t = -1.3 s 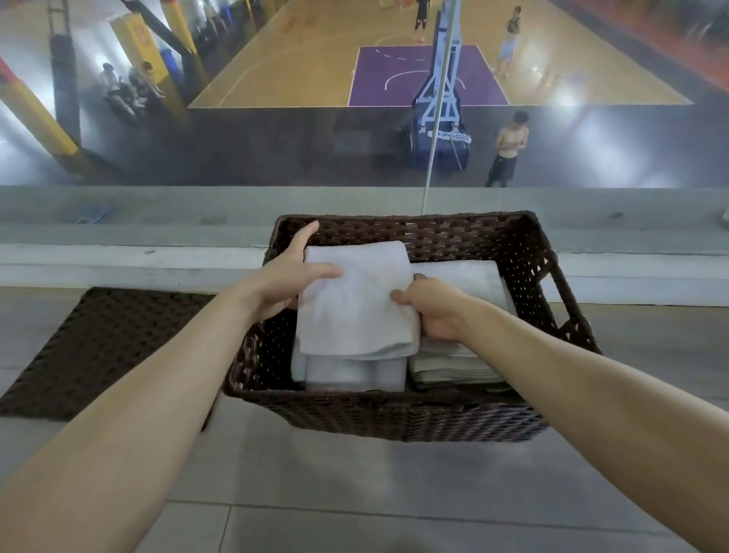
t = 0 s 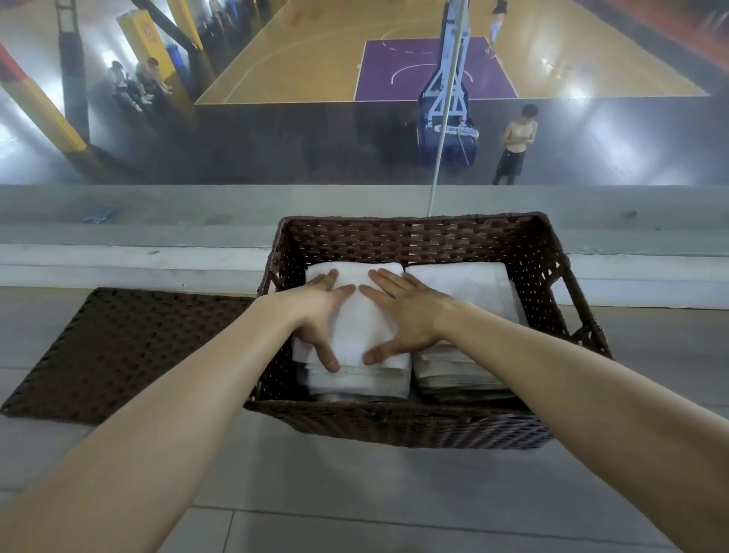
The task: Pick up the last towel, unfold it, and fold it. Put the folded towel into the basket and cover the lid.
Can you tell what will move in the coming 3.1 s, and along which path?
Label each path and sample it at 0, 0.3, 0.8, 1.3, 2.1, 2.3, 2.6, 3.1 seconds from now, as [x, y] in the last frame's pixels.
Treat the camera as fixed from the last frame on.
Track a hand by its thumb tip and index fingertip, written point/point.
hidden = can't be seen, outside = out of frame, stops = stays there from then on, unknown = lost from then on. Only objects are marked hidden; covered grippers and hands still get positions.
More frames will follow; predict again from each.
dark brown woven basket lid: [134, 356] [134, 356] [134, 356] [134, 356] [121, 359] [65, 326] [174, 241] [413, 303]
left hand: [338, 368]/[351, 276] [347, 357]/[352, 276] [193, 270]/[192, 231] [88, 372]/[77, 351] [52, 386]/[20, 383] outside [58, 269]/[24, 273] [325, 320]/[272, 307]
right hand: [364, 355]/[363, 279] [370, 326]/[383, 275] [264, 236]/[281, 229] [172, 342]/[202, 331] [194, 322]/[242, 314] [161, 284]/[229, 274] [284, 196]/[387, 200] [498, 294]/[585, 291]

